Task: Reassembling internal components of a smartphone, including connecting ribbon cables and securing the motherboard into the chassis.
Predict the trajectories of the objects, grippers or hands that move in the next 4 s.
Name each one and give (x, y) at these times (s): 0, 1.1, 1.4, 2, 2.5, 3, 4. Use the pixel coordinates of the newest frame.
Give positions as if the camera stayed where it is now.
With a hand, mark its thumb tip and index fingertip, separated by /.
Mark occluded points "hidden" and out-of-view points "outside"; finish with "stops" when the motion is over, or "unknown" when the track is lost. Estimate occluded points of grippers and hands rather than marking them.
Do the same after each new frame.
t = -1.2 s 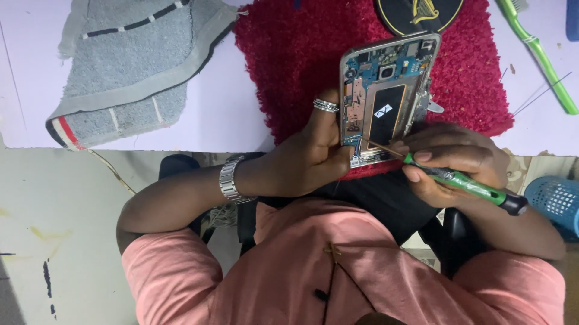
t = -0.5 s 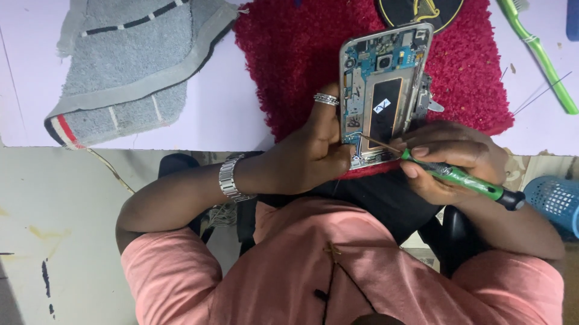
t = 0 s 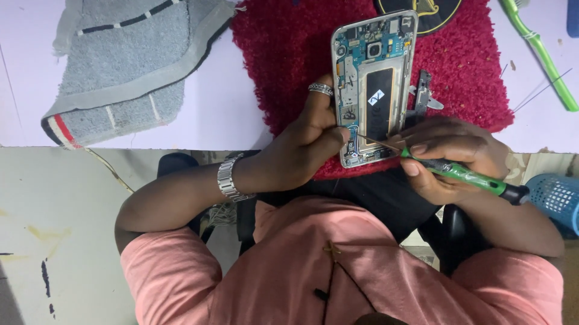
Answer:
opened smartphone chassis: (373, 89) (375, 92) (373, 92) (355, 79) (326, 80) (339, 74) (344, 73)
green and black screwdriver: (452, 171) (449, 177) (447, 176) (393, 174) (401, 70) (389, 86) (408, 86)
left hand: (347, 132)/(336, 69) (347, 148)/(352, 77) (346, 149)/(349, 76) (335, 130)/(322, 52) (318, 127)/(313, 66) (328, 116)/(324, 73) (329, 115)/(326, 86)
right hand: (404, 161)/(412, 150) (402, 164)/(416, 152) (401, 165)/(414, 152) (376, 157)/(378, 153) (425, 93)/(453, 95) (436, 117)/(444, 104) outside

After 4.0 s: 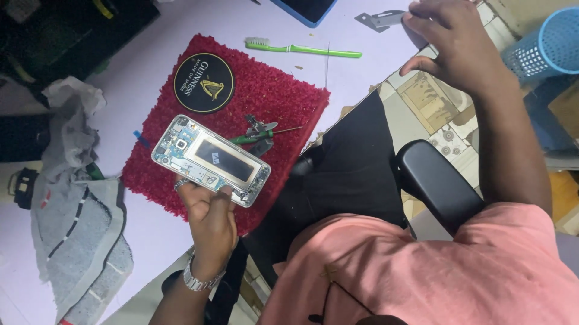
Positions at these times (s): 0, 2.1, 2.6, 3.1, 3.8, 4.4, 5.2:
opened smartphone chassis: (211, 160) hidden hidden (256, 143) (201, 164) (205, 164) (211, 158)

